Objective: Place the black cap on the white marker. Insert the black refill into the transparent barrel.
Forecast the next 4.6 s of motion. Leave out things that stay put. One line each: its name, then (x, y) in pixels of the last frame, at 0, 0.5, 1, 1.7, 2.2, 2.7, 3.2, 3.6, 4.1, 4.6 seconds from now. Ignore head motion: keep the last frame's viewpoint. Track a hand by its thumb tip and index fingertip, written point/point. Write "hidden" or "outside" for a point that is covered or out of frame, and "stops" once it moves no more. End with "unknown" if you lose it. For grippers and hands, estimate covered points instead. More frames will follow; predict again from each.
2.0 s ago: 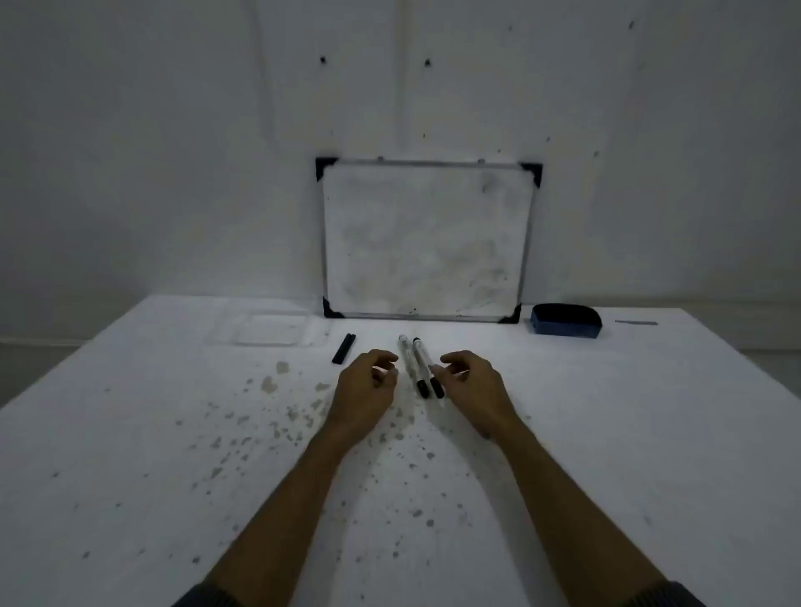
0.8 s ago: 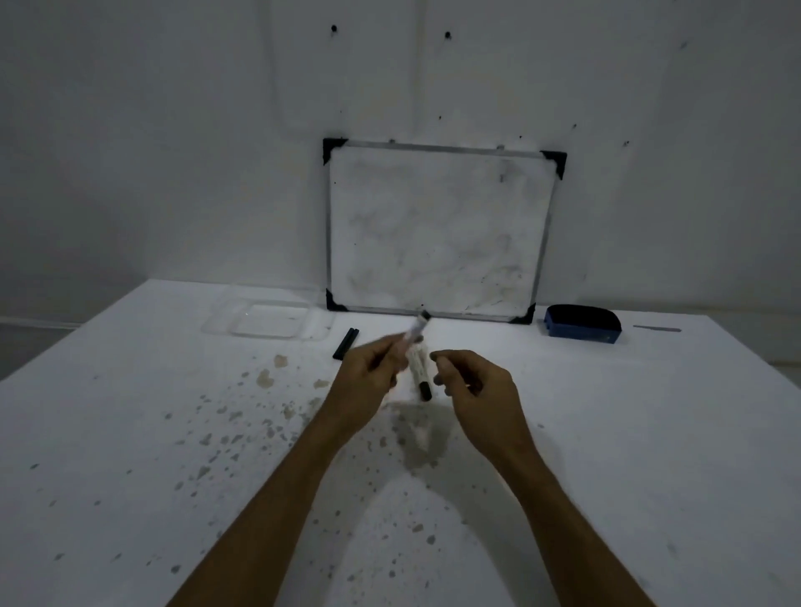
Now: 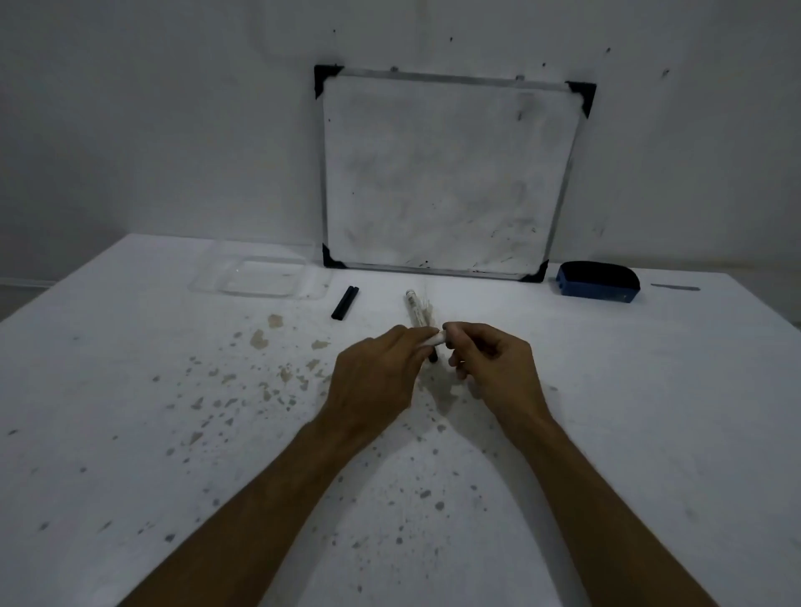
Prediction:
white marker with black cap: (427, 342) (413, 358) hidden hidden (395, 357) (405, 363) (450, 332) (420, 344) (455, 327) (436, 338)
small black end cap: (447, 335) hidden hidden (460, 348) (446, 355) (440, 342) stops
dark grey ink refill: hidden hidden hidden hidden hidden hidden hidden hidden (386, 358) (352, 337)
left hand: (428, 346)/(433, 328) (432, 349)/(435, 344) (428, 357)/(433, 343) (418, 359)/(418, 357) (416, 343)/(423, 358) (386, 320)/(398, 316) (391, 324)/(421, 337) (385, 341)/(427, 340) (405, 339)/(417, 351) (337, 336)/(353, 344)
right hand: (456, 330)/(448, 326) (442, 339)/(437, 355) (439, 347)/(441, 376) (462, 345)/(468, 375) (448, 357)/(451, 352) (457, 355)/(456, 330) (463, 319)/(443, 328) (423, 331)/(418, 338) (465, 312)/(447, 325) (447, 347)/(457, 348)

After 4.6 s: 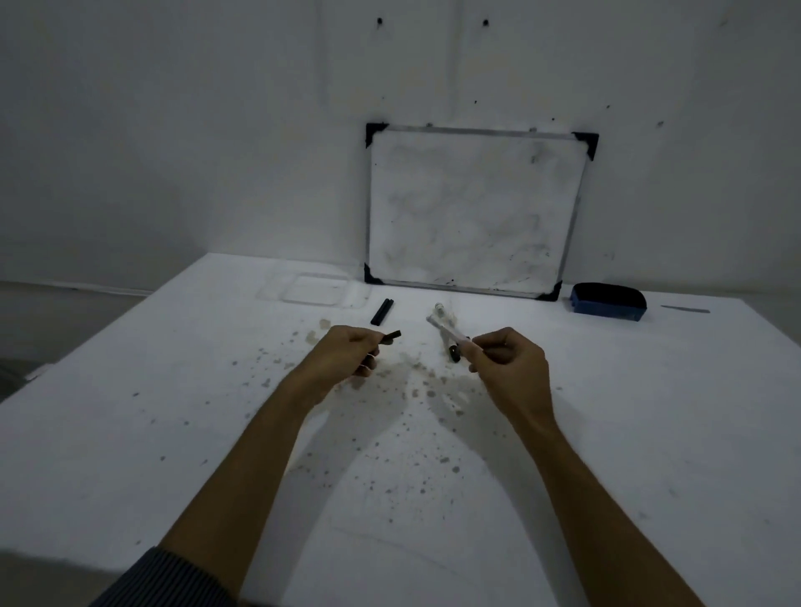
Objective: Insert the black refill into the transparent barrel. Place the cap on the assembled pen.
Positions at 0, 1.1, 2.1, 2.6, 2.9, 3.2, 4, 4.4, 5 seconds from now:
white marker with black cap: (457, 337) (430, 355) (408, 339) (410, 338) (423, 311) (454, 308) (479, 332) stops
dark grey ink refill: (388, 337) (318, 259) (324, 298) stops
black ink refill: (386, 312) (386, 312) (386, 312) (385, 307) (392, 293) (410, 302) (417, 309) (421, 311) (429, 315)
left hand: (377, 334)/(389, 342) (313, 263)/(312, 261) (357, 318)/(362, 312) (380, 307)/(373, 311) (382, 298)/(391, 311) (405, 300)/(419, 301) (416, 310)/(425, 309) (421, 312)/(429, 314) (428, 313)/(435, 314)
right hand: (465, 344)/(474, 346) (363, 344)/(371, 332) (414, 343)/(421, 330) (416, 347)/(422, 349) (428, 323)/(431, 324) (465, 321)/(464, 320) (492, 335)/(486, 328) stops

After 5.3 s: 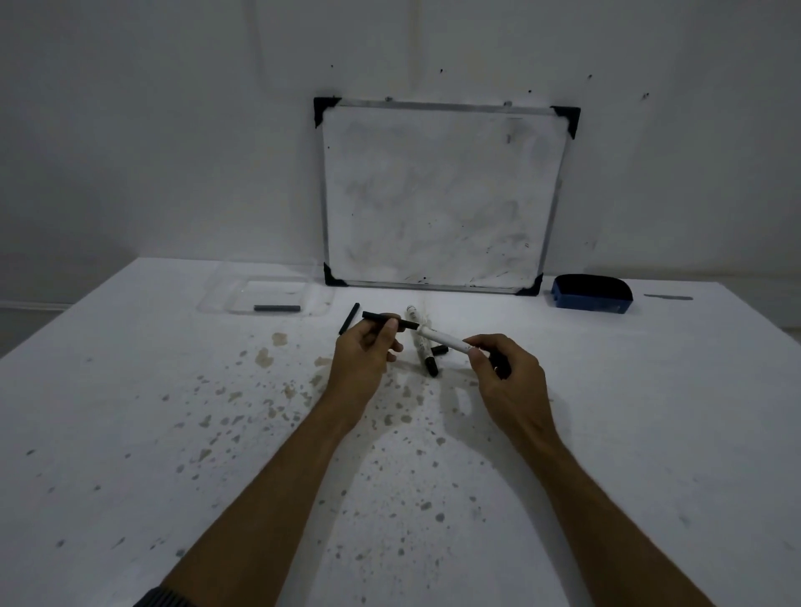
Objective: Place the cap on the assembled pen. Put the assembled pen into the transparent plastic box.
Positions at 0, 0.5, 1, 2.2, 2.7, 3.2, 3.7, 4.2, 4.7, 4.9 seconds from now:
white marker with black cap: (462, 345) (460, 345) (434, 344) (387, 381) (389, 379) (389, 383) (389, 384) (432, 366) (492, 346) (493, 346)
small black end cap: (439, 350) (439, 350) hidden (450, 338) (436, 340) (434, 346) (433, 345) (413, 314) (465, 324) (465, 323)
left hand: (390, 321)/(397, 320) (388, 322)/(396, 323) (397, 315)/(385, 288) (420, 341)/(426, 333) (421, 346)/(430, 338) (419, 350)/(429, 357) (419, 345)/(428, 350) (413, 321)/(430, 326) (406, 360)/(398, 345) (404, 362)/(398, 348)
right hand: (474, 347)/(468, 340) (469, 348)/(468, 337) (454, 356)/(448, 343) (455, 345)/(455, 337) (449, 344)/(441, 328) (444, 350)/(438, 334) (441, 345)/(432, 330) (432, 363)/(433, 352) (500, 350)/(501, 347) (497, 354)/(503, 344)

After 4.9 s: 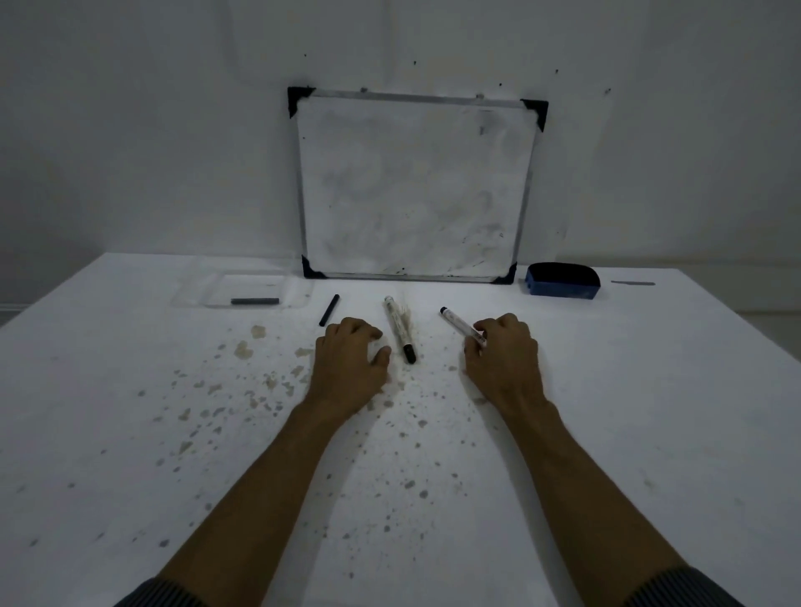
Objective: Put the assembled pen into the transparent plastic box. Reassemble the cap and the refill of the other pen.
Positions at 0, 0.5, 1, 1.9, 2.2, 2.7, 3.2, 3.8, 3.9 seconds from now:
translucent marker with printed barrel: (399, 329) (394, 326) (363, 326) (359, 342) (356, 339) (395, 320) (366, 298) (405, 308) (419, 324)
small black and white end plug: (388, 300) (386, 300) (373, 276) (422, 324) (394, 349) stops
left hand: (385, 349)/(378, 336) (356, 339)/(372, 327) (370, 291)/(382, 291) (373, 334)/(378, 344) (380, 327)/(380, 328) (395, 326)/(380, 295) (376, 293)/(386, 297) (420, 313)/(419, 310) (429, 321)/(429, 318)
right hand: (474, 339)/(480, 329) (388, 338)/(407, 334) (376, 345)/(380, 339) (431, 319)/(424, 323) (399, 344)/(404, 337) (432, 309)/(423, 310) (461, 298)/(423, 312) (456, 313)/(429, 305) (457, 312)/(430, 306)

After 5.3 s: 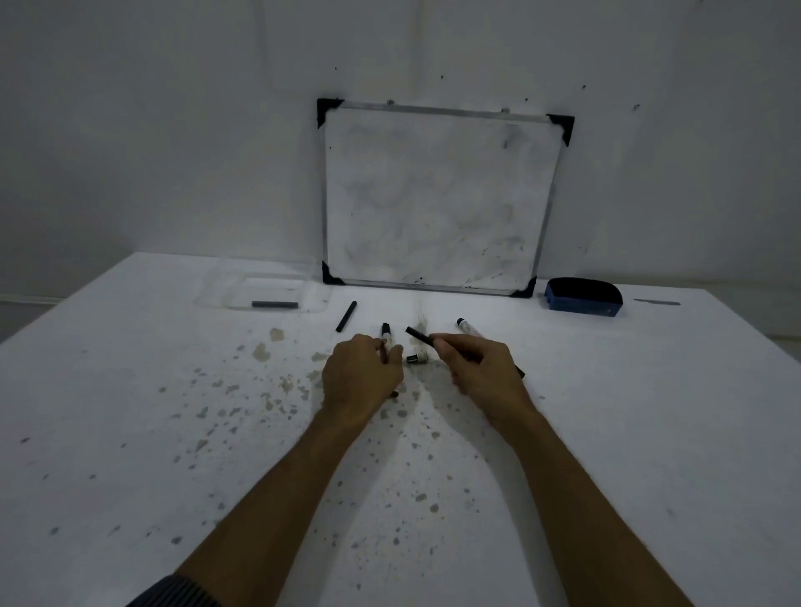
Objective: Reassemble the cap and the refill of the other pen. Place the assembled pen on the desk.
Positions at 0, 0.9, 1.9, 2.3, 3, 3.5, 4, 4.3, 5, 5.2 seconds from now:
translucent marker with printed barrel: (388, 350) hidden (390, 368) (384, 358) (314, 329) (298, 318) (381, 330) (401, 337) (411, 343) (408, 343)
black and grey ink refill: (422, 337) (286, 276) (281, 291) stops
black ink refill: (347, 317) (347, 317) (347, 317) (347, 317) (347, 317) (346, 317) (436, 329) (461, 336) (452, 325) (437, 328)
left hand: (399, 345)/(387, 368) (279, 350)/(265, 338) (297, 353)/(293, 348) (359, 353)/(360, 337) (316, 326)/(326, 330) (299, 317)/(309, 331) (384, 334)/(387, 331) (411, 335)/(411, 322) (424, 340)/(424, 325) (419, 337)/(419, 325)
right hand: (438, 340)/(434, 332) (302, 279)/(302, 274) (368, 314)/(365, 312) (383, 366)/(397, 365) (384, 323)/(384, 320) (345, 307)/(363, 307) (435, 309)/(429, 317) (472, 323)/(463, 318) (474, 318)/(473, 311) (449, 325)/(447, 316)

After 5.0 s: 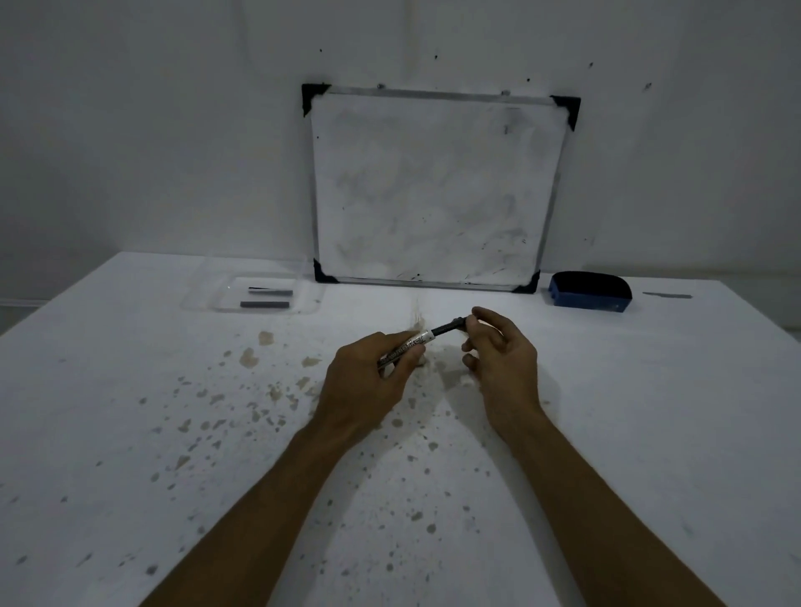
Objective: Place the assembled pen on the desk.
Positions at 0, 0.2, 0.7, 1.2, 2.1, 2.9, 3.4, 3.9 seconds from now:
translucent marker with printed barrel: (405, 348) (402, 349) (375, 341) (403, 352) (413, 354) (405, 353) (476, 343) (459, 328)
small black and white end plug: (409, 362) (409, 361) (408, 361) (446, 323) (432, 336) (384, 301) (448, 322) (450, 306)
black ink refill: (449, 327) (433, 331) hidden hidden hidden hidden hidden hidden
left hand: (419, 345)/(419, 329) (414, 342)/(414, 328) (386, 330)/(381, 324) (414, 338)/(426, 341) (412, 341)/(428, 359) (396, 319)/(408, 327) (415, 353)/(397, 327) (412, 357)/(395, 327)
right hand: (473, 319)/(473, 311) (446, 328)/(444, 318) (415, 358)/(413, 348) (455, 325)/(448, 311) (441, 338)/(430, 329) (419, 349)/(418, 354) (487, 350)/(495, 341) (460, 337)/(473, 335)

